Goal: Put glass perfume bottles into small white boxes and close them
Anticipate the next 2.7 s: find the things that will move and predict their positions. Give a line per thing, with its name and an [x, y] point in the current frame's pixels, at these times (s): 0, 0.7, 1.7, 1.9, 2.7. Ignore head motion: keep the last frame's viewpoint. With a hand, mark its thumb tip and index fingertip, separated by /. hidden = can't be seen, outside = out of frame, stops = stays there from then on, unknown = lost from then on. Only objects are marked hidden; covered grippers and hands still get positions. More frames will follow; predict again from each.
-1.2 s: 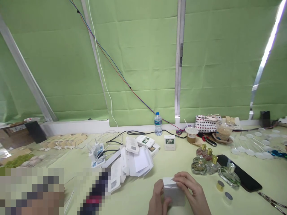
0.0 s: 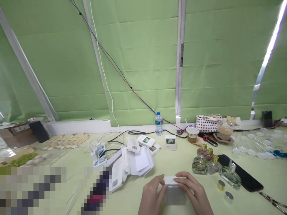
small white perfume box: [175, 190] [175, 190] [178, 193] [178, 188] [179, 185]
right hand: [181, 183]/[174, 181] [181, 185]/[176, 186] [173, 203]/[175, 184] [185, 193]/[175, 182] [188, 192]/[178, 179]

